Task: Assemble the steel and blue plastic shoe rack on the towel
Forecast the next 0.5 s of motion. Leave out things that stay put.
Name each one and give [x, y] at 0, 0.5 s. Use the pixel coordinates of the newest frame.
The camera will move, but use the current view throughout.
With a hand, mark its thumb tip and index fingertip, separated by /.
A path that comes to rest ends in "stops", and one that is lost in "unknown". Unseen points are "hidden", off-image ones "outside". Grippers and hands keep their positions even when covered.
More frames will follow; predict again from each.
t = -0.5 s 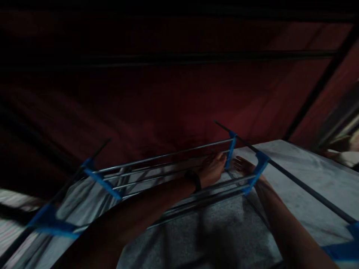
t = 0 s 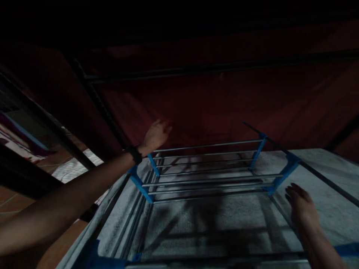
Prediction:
left hand: [180, 129]/[182, 125] [154, 140]/[154, 146]
right hand: [286, 190]/[289, 183] [187, 153]/[181, 146]

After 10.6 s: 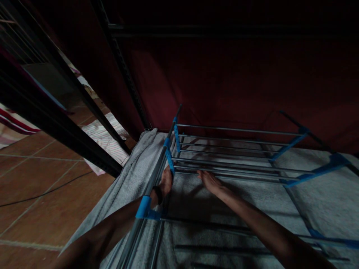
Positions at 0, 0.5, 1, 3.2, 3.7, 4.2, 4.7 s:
loose steel rod: hidden hidden hidden hidden [311, 161] outside outside

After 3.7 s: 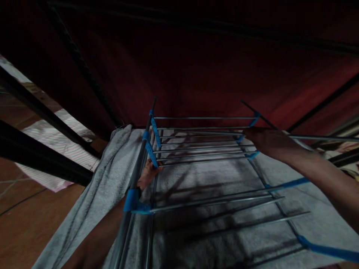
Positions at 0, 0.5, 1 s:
loose steel rod: [261, 134] [263, 246] [226, 236]
right hand: [249, 139]/[241, 136] [273, 250]/[251, 244] [224, 247]/[215, 236]

